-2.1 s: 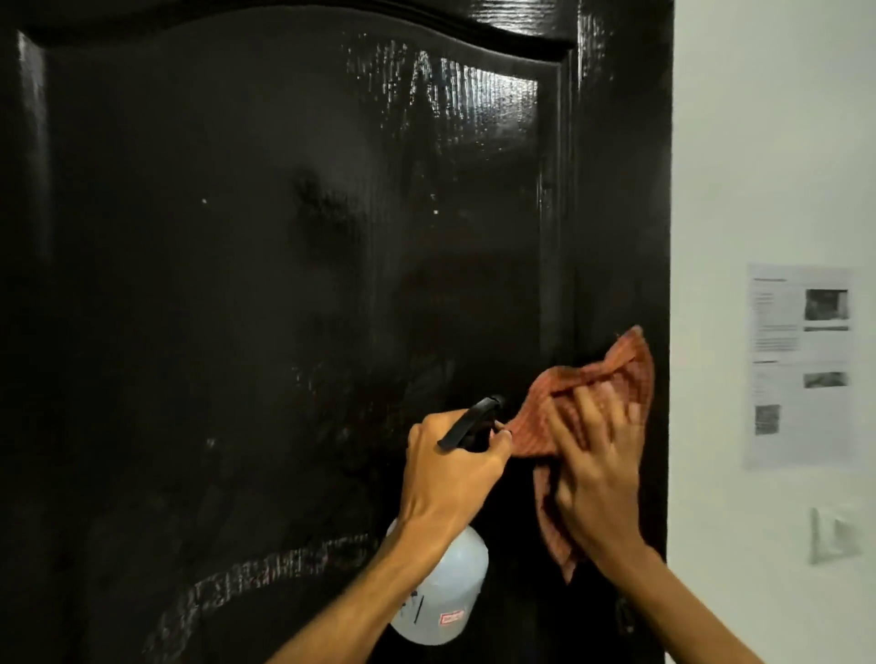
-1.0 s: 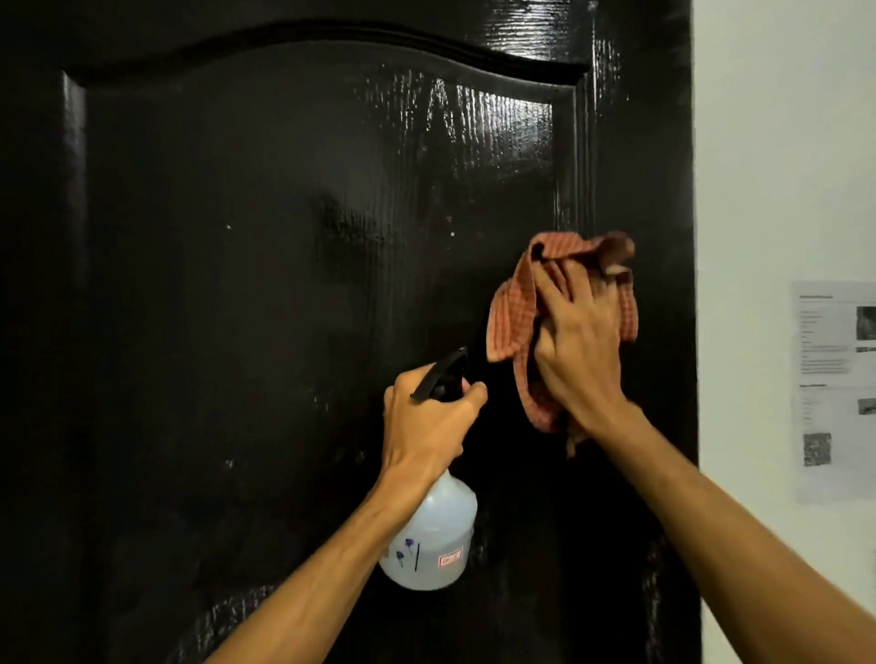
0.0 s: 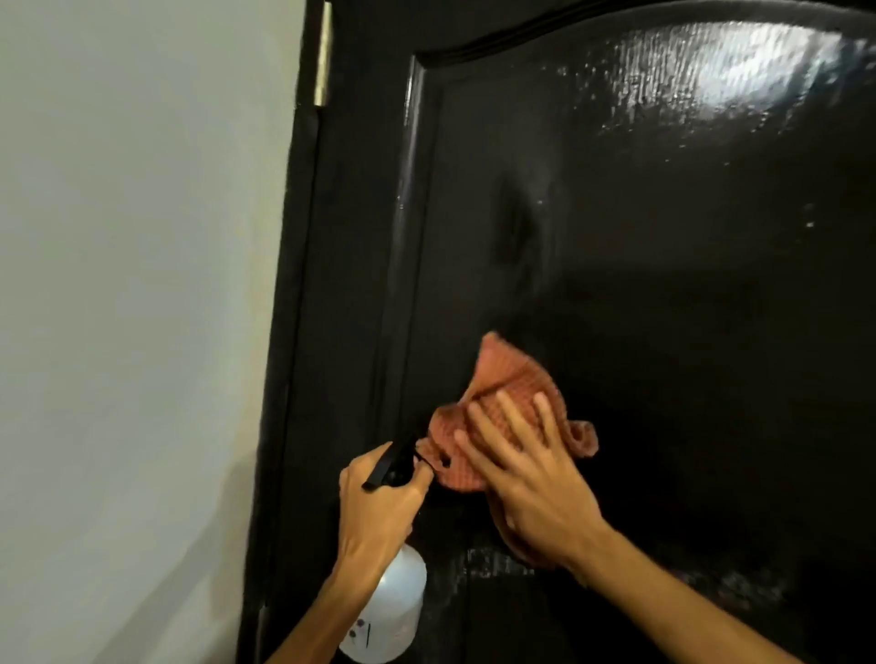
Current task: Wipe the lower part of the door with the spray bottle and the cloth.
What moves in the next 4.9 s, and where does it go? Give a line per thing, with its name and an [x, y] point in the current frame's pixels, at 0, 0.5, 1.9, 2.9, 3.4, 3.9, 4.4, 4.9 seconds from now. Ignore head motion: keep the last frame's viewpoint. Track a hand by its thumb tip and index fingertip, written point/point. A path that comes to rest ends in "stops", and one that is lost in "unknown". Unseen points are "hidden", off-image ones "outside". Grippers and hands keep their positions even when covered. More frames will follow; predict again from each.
white spray bottle with black trigger: [385, 575] [249, 596] outside outside outside outside outside outside
orange checked cloth: [504, 418] [360, 426] [717, 609] outside outside [629, 604] [442, 541] [328, 476]
left hand: [425, 460]/[419, 479] [297, 480]/[286, 486] [556, 615]/[556, 637] outside [797, 642]/outside [539, 612]/[542, 635] [361, 613]/[354, 605] [279, 616]/[270, 604]
right hand: [503, 494]/[467, 431] [374, 460]/[332, 415] outside/[668, 613] outside [852, 577]/[868, 522] outside/[588, 594] [439, 604]/[411, 533] [329, 531]/[302, 480]

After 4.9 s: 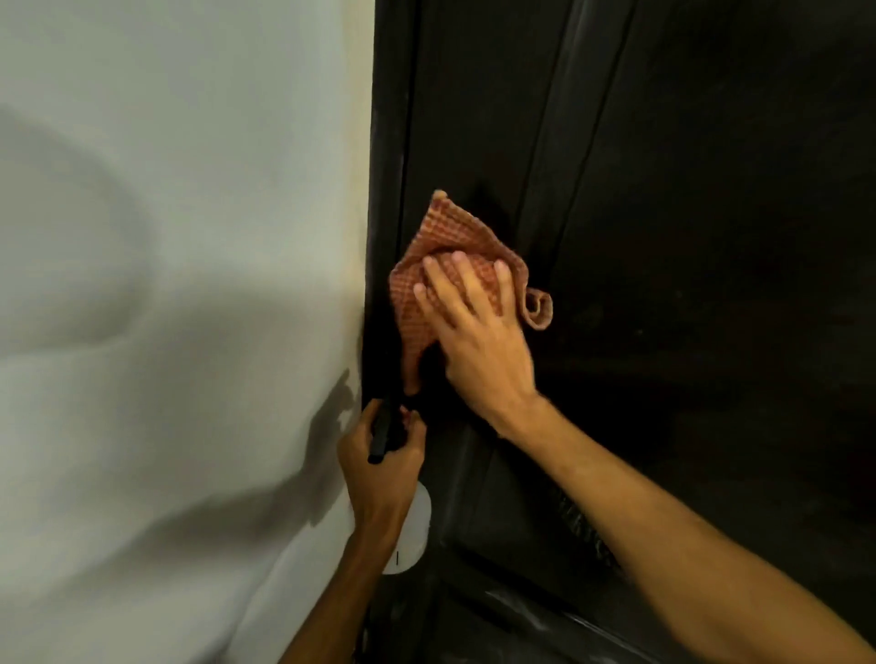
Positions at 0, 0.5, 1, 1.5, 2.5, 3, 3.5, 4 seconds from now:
white spray bottle with black trigger: [396, 504] [398, 530] [488, 575] [658, 635] outside outside outside [544, 651]
orange checked cloth: [458, 281] [477, 404] [565, 475] [844, 456] outside outside outside [638, 486]
left hand: [418, 415]/[413, 406] [422, 439]/[416, 425] [524, 476]/[528, 471] [684, 526]/[706, 535] outside outside [772, 568]/[791, 585] [566, 540]/[569, 545]
right hand: [461, 341]/[429, 284] [484, 447]/[456, 402] [585, 518]/[541, 456] [844, 506]/[840, 427] outside outside [858, 541]/[848, 456] [646, 534]/[612, 469]

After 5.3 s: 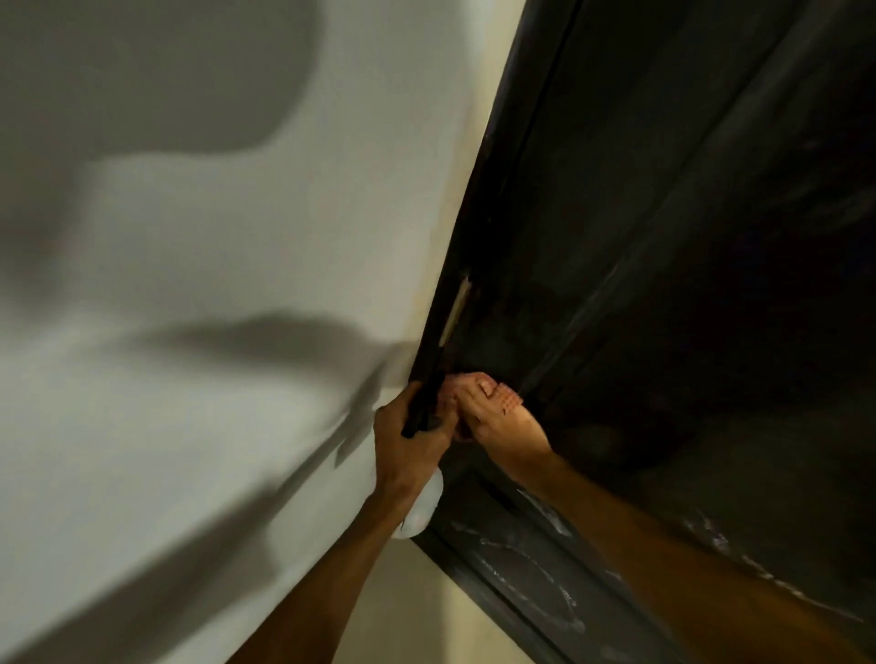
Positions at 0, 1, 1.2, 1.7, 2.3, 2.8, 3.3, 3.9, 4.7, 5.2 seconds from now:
white spray bottle with black trigger: [416, 479] [443, 491] [466, 508] [612, 611] outside outside outside outside outside [578, 623]
orange checked cloth: [474, 400] [580, 328] [552, 425] [750, 524] outside outside outside outside outside [647, 532]
left hand: [453, 405]/[444, 395] [491, 413]/[488, 401] [517, 434]/[514, 422] [681, 537]/[679, 543] [811, 626]/[848, 636] outside outside outside [814, 637]/[831, 633] [615, 540]/[633, 523]
right hand: [465, 422]/[443, 387] [568, 388]/[565, 330] [577, 474]/[550, 417] [746, 586]/[744, 525] outside outside outside outside outside [662, 588]/[646, 543]

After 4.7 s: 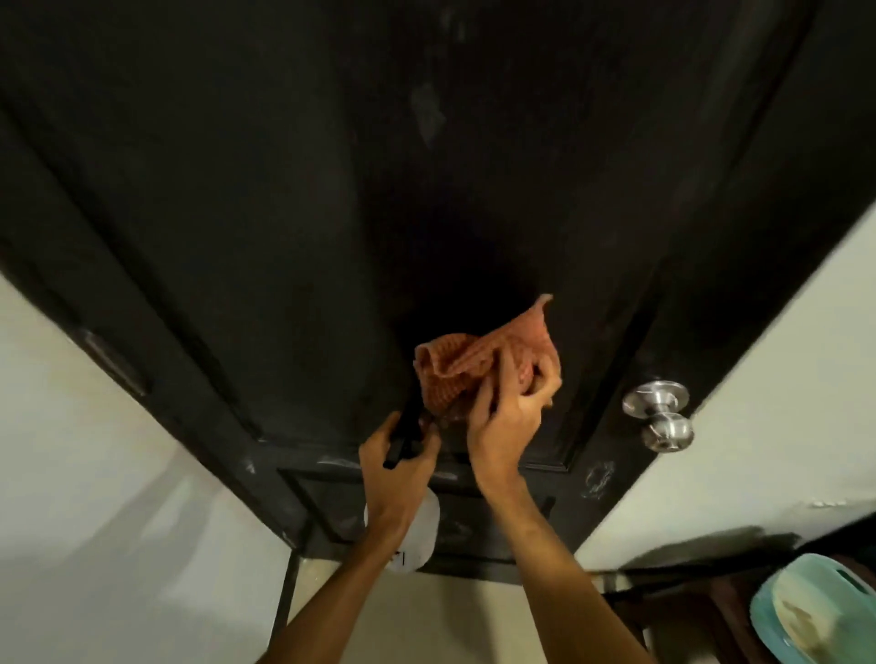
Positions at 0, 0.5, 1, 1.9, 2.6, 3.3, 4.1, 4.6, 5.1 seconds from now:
white spray bottle with black trigger: [405, 507] [286, 531] [218, 555] [179, 555] [168, 519] [156, 518] [130, 487] [117, 467] [238, 477]
orange checked cloth: [487, 363] [389, 429] [308, 423] [210, 442] [224, 366] [191, 409] [204, 357] [191, 242] [415, 401]
left hand: [433, 429]/[429, 420] [310, 454]/[295, 434] [240, 473]/[225, 471] [191, 494]/[186, 490] [185, 453]/[174, 447] [168, 451]/[159, 444] [152, 413]/[137, 406] [142, 380]/[125, 376] [277, 393]/[261, 389]
right hand: [493, 381]/[504, 349] [417, 462]/[389, 438] [307, 450]/[273, 406] [256, 458]/[221, 441] [236, 381]/[218, 361] [208, 431]/[181, 392] [220, 365]/[191, 340] [234, 269]/[186, 203] [448, 413]/[456, 397]

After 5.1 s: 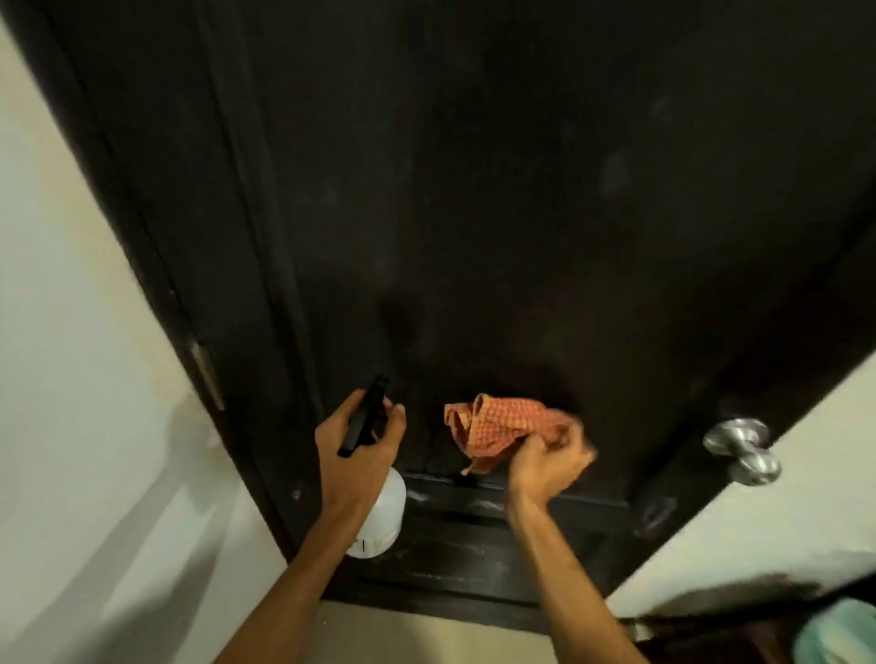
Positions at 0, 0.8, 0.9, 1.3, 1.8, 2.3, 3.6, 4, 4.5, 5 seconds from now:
white spray bottle with black trigger: [371, 490] [549, 488] [566, 487] [594, 495] [603, 517] [605, 569] [497, 556] [440, 565] [360, 564] [295, 564]
orange checked cloth: [504, 426] [655, 405] [655, 443] [626, 445] [629, 493] [664, 507] [587, 481] [532, 472] [445, 451] [337, 454]
left hand: [399, 410]/[397, 405] [581, 431]/[593, 421] [599, 431]/[610, 421] [625, 434]/[630, 428] [628, 460]/[634, 458] [624, 514]/[635, 519] [518, 503]/[513, 513] [454, 506]/[451, 518] [370, 505]/[368, 515] [298, 500]/[297, 514]
right hand: [539, 438]/[545, 423] [631, 429]/[679, 393] [634, 457]/[678, 429] [634, 473]/[665, 447] [627, 504]/[651, 485] [667, 525]/[685, 509] [549, 496]/[552, 482] [510, 478]/[508, 463] [407, 482]/[396, 455] [325, 472]/[312, 448]

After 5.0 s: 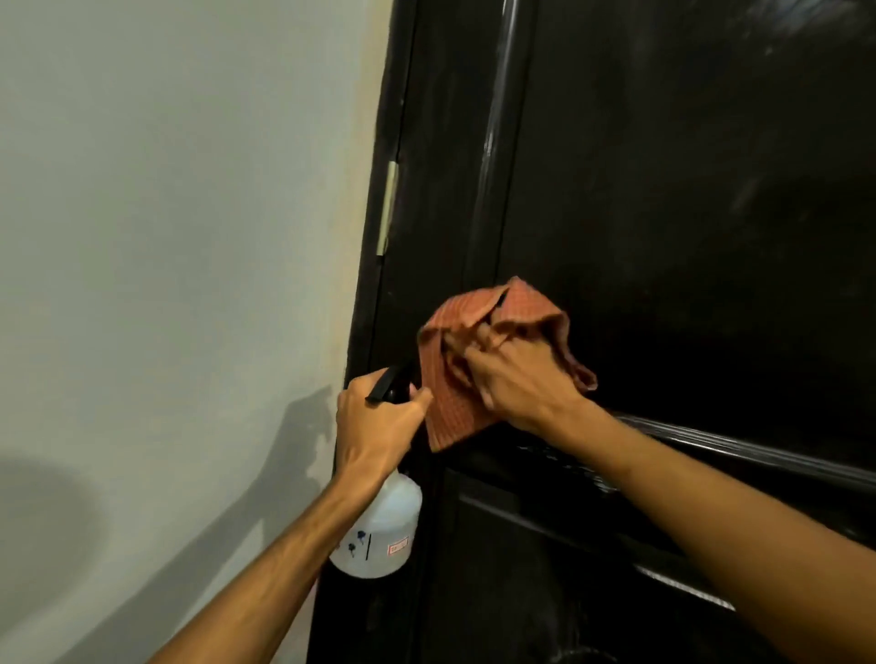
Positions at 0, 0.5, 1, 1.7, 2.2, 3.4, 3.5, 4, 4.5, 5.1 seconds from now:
white spray bottle with black trigger: [378, 500] [335, 470] [406, 548] [706, 649] outside [453, 533] [489, 553] [771, 663] outside outside
orange checked cloth: [493, 350] [420, 317] [553, 452] outside outside [565, 448] [664, 469] outside outside outside
left hand: [424, 384]/[416, 403] [375, 364]/[366, 376] [448, 425]/[443, 438] [759, 502]/[758, 520] outside [494, 416]/[490, 428] [534, 433]/[530, 447] [832, 518]/[832, 537] outside outside
right hand: [470, 369]/[460, 340] [384, 379]/[373, 342] [540, 477]/[514, 438] outside outside [566, 484]/[531, 423] [653, 495]/[625, 435] outside outside outside

